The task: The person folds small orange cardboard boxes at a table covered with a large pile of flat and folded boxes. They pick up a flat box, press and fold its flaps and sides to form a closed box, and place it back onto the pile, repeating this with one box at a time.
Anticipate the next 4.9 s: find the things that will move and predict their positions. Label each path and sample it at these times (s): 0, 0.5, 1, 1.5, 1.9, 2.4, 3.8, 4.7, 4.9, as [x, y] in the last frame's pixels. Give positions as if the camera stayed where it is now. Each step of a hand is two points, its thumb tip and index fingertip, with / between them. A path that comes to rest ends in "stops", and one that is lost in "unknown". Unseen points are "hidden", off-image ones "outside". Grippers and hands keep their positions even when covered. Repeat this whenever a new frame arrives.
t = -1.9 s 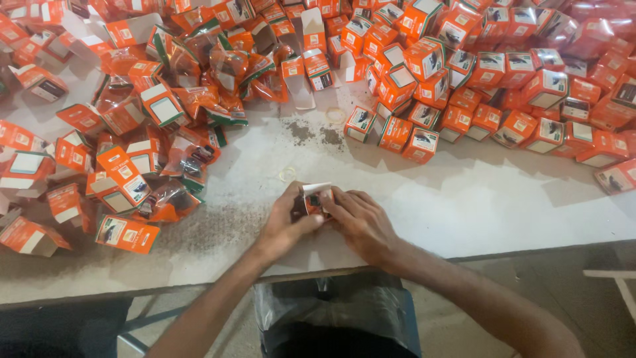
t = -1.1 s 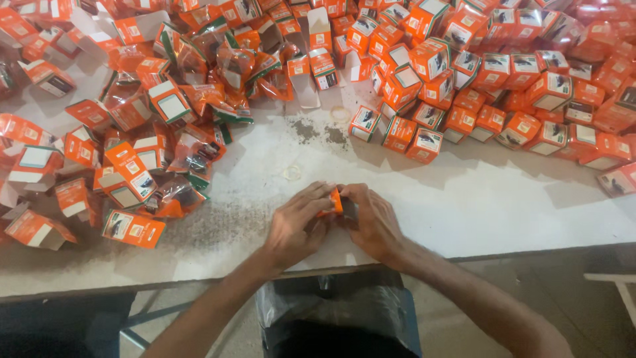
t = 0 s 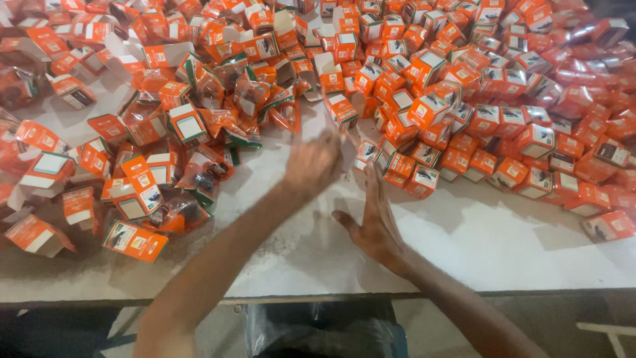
small orange cardboard box: [333, 154] [334, 205] [341, 210] [336, 213] [329, 215] [326, 209] [384, 169] hidden hidden
small orange cardboard box: [341, 109] [341, 109] [341, 109] [341, 109] [341, 109] [341, 109] [341, 109] [341, 109] [354, 112]
orange and clear plastic pouch: [284, 114] [284, 98] [318, 186] [332, 215] hidden hidden hidden hidden hidden
left hand: [338, 150]/[334, 144] [292, 130]/[298, 106] [314, 202]/[316, 187] [331, 225]/[334, 208] [330, 207]/[329, 201] [320, 207]/[321, 203] [348, 225]/[346, 183] [394, 139]/[393, 94] [359, 125]/[346, 102]
right hand: [338, 211]/[373, 165] [336, 222]/[341, 191] [338, 231]/[344, 207] [336, 235]/[335, 206] [333, 233]/[339, 206] [333, 232]/[333, 207] [378, 198]/[391, 164] [410, 161]/[452, 120] [379, 166]/[403, 133]

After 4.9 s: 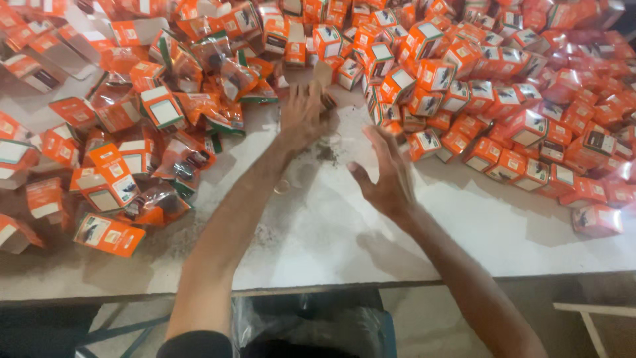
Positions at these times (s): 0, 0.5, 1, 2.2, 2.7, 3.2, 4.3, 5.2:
small orange cardboard box: [320, 99] [309, 187] [302, 202] [291, 199] [293, 204] [303, 205] [347, 100] [347, 100]
small orange cardboard box: [115, 175] [115, 175] [115, 175] [115, 175] [115, 175] [115, 175] [287, 195] [288, 198]
orange and clear plastic pouch: [185, 158] [185, 158] [185, 158] [185, 158] [185, 158] [185, 158] [176, 149] [288, 200]
left hand: [334, 114]/[319, 88] [221, 131]/[215, 85] [276, 198]/[251, 173] [298, 199]/[289, 194] [294, 206]/[299, 191] [301, 227]/[302, 214] [197, 171]/[177, 141] [283, 206]/[285, 192]
right hand: [355, 162]/[381, 122] [316, 205]/[320, 178] [309, 225]/[308, 200] [315, 226]/[302, 195] [312, 224]/[309, 206] [312, 224]/[320, 194] [290, 216]/[295, 181] [291, 219]/[286, 188]

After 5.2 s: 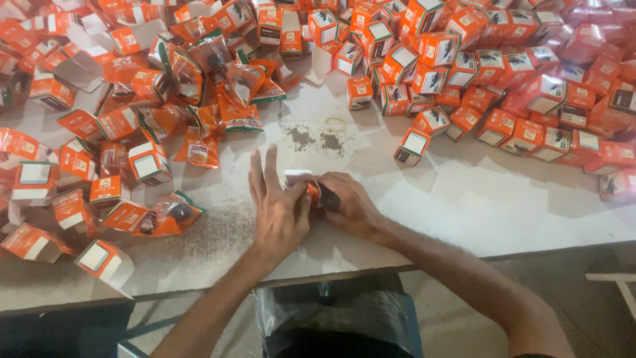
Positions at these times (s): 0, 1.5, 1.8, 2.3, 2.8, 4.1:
small orange cardboard box: [310, 191] [318, 193] [313, 194] [377, 96] stops
small orange cardboard box: [126, 217] [126, 217] [126, 217] [128, 212] [311, 194] [302, 194]
orange and clear plastic pouch: [174, 214] [174, 214] [174, 214] [174, 214] [174, 214] [306, 199]
left hand: [305, 199]/[306, 185] [309, 199]/[307, 184] [316, 216]/[312, 201] [158, 194]/[132, 186] [266, 203]/[229, 158] [295, 187]/[282, 173]
right hand: [314, 211]/[306, 181] [320, 204]/[327, 174] [321, 207]/[320, 171] [315, 181]/[334, 134] [315, 207]/[303, 182] [311, 218]/[313, 175]

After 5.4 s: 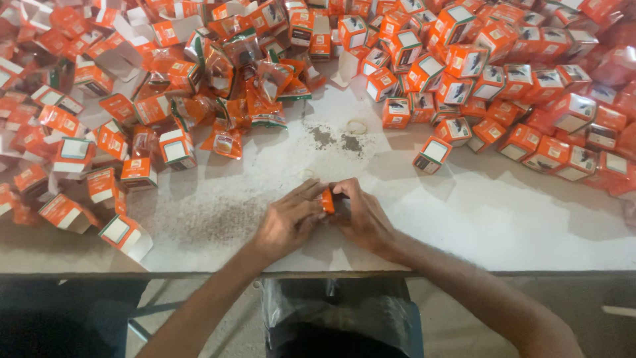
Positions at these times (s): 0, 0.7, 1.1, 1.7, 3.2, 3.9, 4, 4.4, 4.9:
small orange cardboard box: [329, 201] [398, 118] stops
small orange cardboard box: [177, 149] [173, 142] [334, 176] [322, 193] [317, 197] [331, 197] [330, 198] [390, 142] [392, 151]
small orange cardboard box: [124, 236] [124, 236] [124, 236] [124, 236] [124, 236] [124, 236] [124, 236] [112, 230] [332, 181]
orange and clear plastic pouch: [225, 141] [225, 141] [225, 141] [264, 175] hidden hidden hidden hidden hidden
left hand: [318, 216]/[319, 208] [187, 156]/[158, 134] [313, 214]/[325, 189] [270, 190]/[255, 171] [311, 189]/[315, 189] [320, 215]/[318, 202] [325, 226]/[320, 208] [156, 218]/[77, 225] [292, 160]/[293, 122]
right hand: [328, 218]/[339, 189] [324, 191]/[345, 144] [336, 180]/[331, 158] [332, 212]/[328, 178] [329, 215]/[322, 191] [329, 215]/[340, 184] [330, 215]/[334, 182] [341, 181]/[364, 137] [329, 201]/[334, 159]

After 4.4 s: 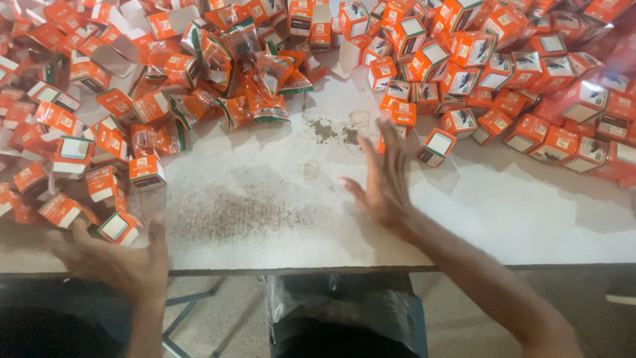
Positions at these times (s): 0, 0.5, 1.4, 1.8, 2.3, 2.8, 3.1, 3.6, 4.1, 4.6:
small orange cardboard box: [119, 229] [334, 179] [337, 194] [327, 191] [318, 191] [318, 191] [322, 194] [325, 196] [339, 183] [362, 143]
left hand: [162, 215]/[85, 223] [294, 156]/[294, 119] [323, 217]/[310, 207] [324, 213]/[326, 194] [316, 190]/[311, 180] [308, 186]/[315, 183] [310, 201]/[318, 181] [318, 217]/[313, 206] [324, 202]/[331, 186] [314, 155]/[317, 130]
right hand: [343, 177]/[365, 133] [331, 197]/[336, 154] [339, 214]/[321, 183] [332, 223]/[325, 181] [326, 215]/[337, 172] [334, 210]/[322, 189] [332, 211]/[335, 194] [326, 215]/[327, 177] [334, 206]/[345, 147] [353, 158]/[361, 122]

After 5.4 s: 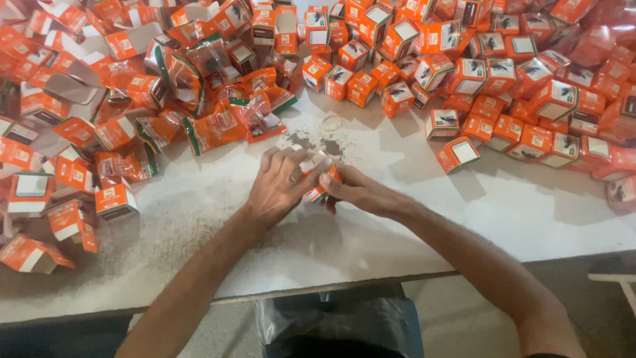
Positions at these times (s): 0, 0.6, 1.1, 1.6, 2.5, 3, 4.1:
small orange cardboard box: [320, 182] [312, 195] [313, 200] [310, 197] [305, 203] [313, 202] [383, 105]
orange and clear plastic pouch: [258, 116] [280, 179] [308, 203] [303, 199] hidden hidden hidden
left hand: [305, 182]/[326, 163] [282, 189]/[276, 171] [305, 221]/[310, 193] [306, 199]/[286, 173] [303, 198]/[307, 190] [307, 217]/[304, 203] [306, 60]/[292, 38]
right hand: [326, 176]/[311, 183] [318, 217]/[319, 187] [322, 216]/[313, 187] [317, 224]/[306, 189] [313, 221]/[316, 196] [318, 223]/[323, 189] [335, 170]/[345, 129]

